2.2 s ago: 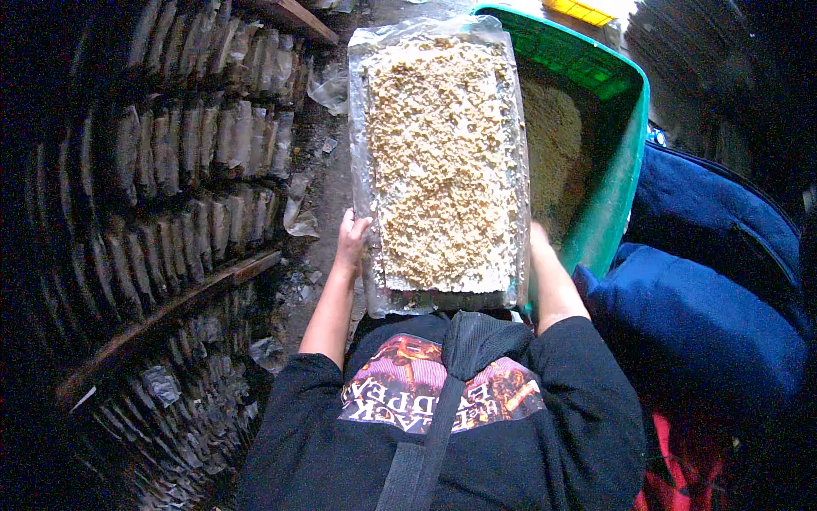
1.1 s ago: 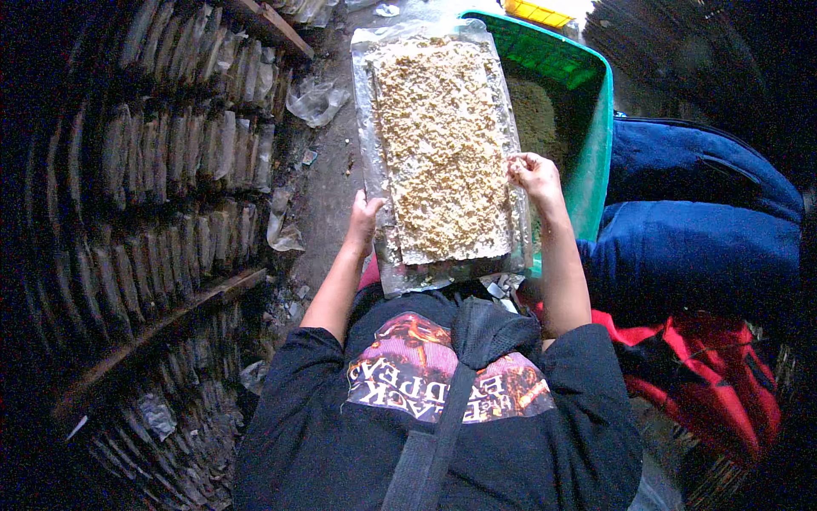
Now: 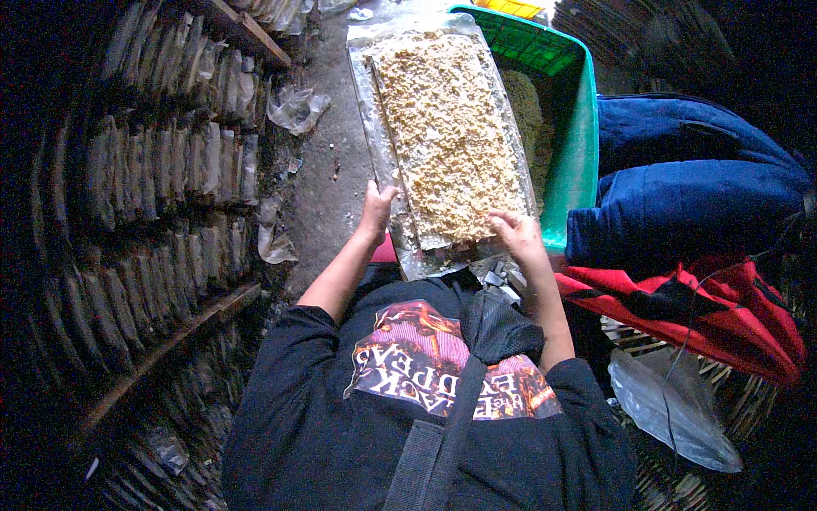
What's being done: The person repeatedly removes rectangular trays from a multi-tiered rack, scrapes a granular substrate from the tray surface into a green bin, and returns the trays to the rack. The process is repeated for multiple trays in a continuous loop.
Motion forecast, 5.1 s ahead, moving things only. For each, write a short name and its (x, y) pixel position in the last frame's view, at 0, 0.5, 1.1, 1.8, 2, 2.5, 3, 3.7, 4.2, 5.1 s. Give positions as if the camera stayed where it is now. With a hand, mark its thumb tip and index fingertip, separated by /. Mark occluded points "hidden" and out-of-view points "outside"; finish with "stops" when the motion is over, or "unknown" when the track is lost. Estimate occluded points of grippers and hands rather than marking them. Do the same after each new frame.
right hand: (493, 222)/(495, 210) (420, 266)/(421, 223) (507, 175)/(501, 160) (529, 160)/(528, 162) (537, 139)/(532, 138) (438, 143)/(435, 137) (473, 105)/(470, 102) (467, 64)/(464, 64) (435, 107)/(440, 81) (533, 150)/(516, 152)

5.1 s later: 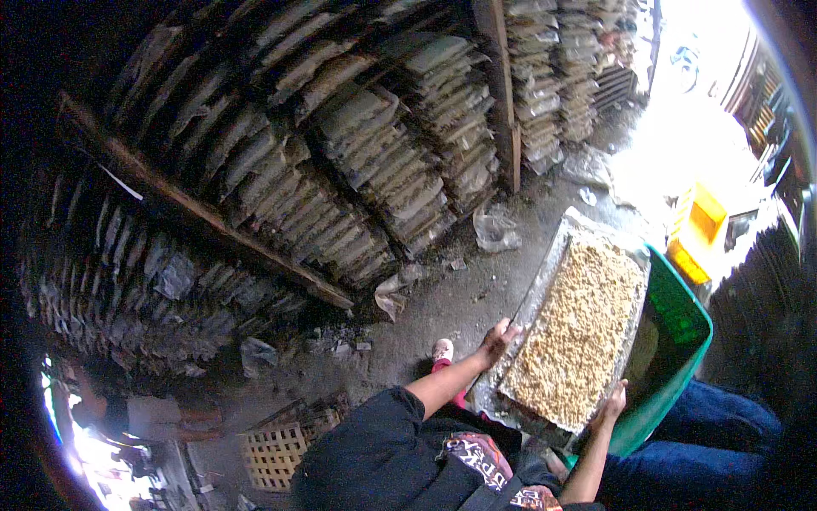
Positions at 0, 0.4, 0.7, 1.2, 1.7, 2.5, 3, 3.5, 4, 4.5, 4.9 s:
plastic-lined tray covered with tan granules: (574, 330) (576, 321) (564, 348) (551, 358) (550, 319) (546, 300) (559, 315) (570, 343) (564, 329) (550, 298) (543, 291)
left hand: (517, 328)/(514, 330) (516, 322)/(513, 310) (500, 359)/(499, 345) (494, 370)/(482, 340) (485, 332)/(473, 315) (468, 319)/(455, 307) (474, 327)/(462, 315) (519, 373)/(514, 358) (492, 370)/(485, 349) (484, 351)/(464, 327) (504, 328)/(493, 325)
right hand: (625, 383)/(612, 377) (633, 357)/(619, 351) (639, 336)/(625, 329) (634, 283)/(622, 274) (615, 236)/(600, 227) (616, 242)/(603, 229) (606, 234)/(597, 219) (607, 239)/(599, 216) (580, 205)/(572, 187) (569, 167)/(557, 154) (571, 195)/(571, 185)

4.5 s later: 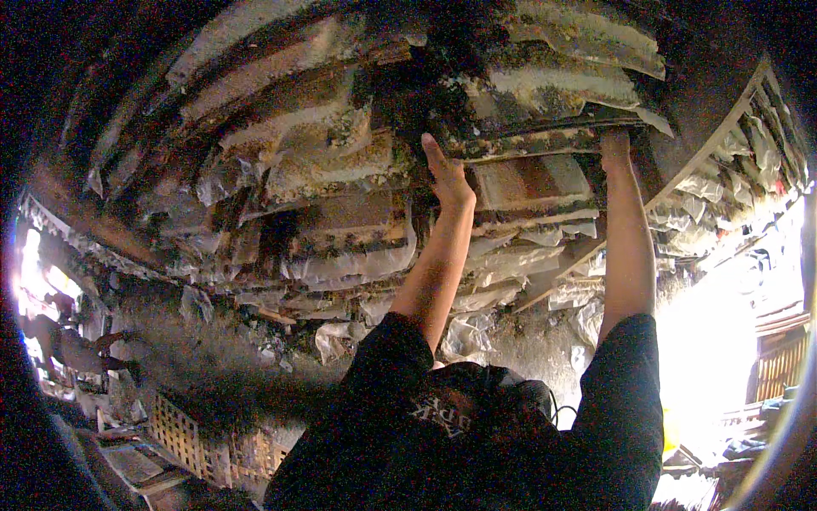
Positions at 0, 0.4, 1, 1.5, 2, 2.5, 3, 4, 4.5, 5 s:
plastic-lined tray covered with tan granules: (530, 143) (528, 121) (528, 121) (528, 121) (528, 121) (528, 121) (528, 121) (528, 121) hidden hidden
plastic-lined tray with white slab: (530, 183) (530, 183) (524, 173) (531, 187) (533, 214) (527, 214) (534, 210) (516, 318) (528, 407) (510, 426)
left hand: (425, 143)/(428, 137) (454, 195)/(448, 191) (462, 178)/(464, 186) (461, 207)/(455, 205) (463, 255)/(459, 253) (452, 219)/(453, 223) (459, 217)/(454, 218) (427, 323)/(439, 315) (440, 361)/(445, 364) (444, 395)/(441, 398)
right hand: (616, 126)/(612, 113) (604, 172)/(609, 174) (594, 178)/(592, 161) (602, 189)/(606, 184) (611, 244)/(613, 243) (605, 245)/(593, 252) (608, 238)/(600, 246) (601, 385)/(592, 387) (538, 498)/(541, 492) (519, 502)/(517, 500)

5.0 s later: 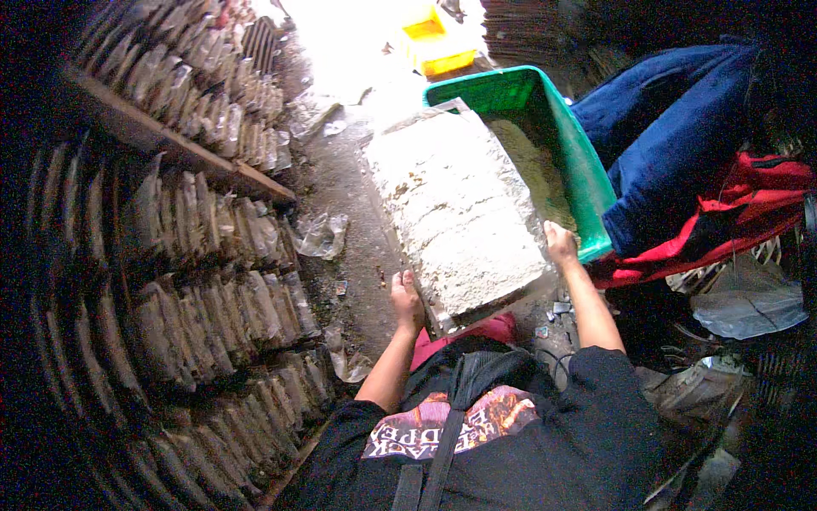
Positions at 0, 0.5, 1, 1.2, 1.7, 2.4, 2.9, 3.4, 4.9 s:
plastic-lined tray with white slab: (456, 215) (433, 216) (428, 217) (433, 211) (431, 208) (436, 212) (435, 213) stops
left hand: (404, 273)/(409, 277) (378, 284)/(382, 287) (376, 284)/(375, 285) (374, 276)/(373, 278) (380, 270)/(385, 274) (393, 273)/(394, 273) (390, 276)/(390, 275) (388, 283)/(388, 283) (377, 284)/(378, 278)
right hand: (545, 222)/(543, 225) (545, 178)/(555, 175) (509, 202)/(522, 194) (518, 214)/(525, 210) (533, 214)/(532, 207) (494, 268)/(492, 255) (469, 207)/(471, 202) (422, 131)/(419, 125) (504, 230)/(513, 232)

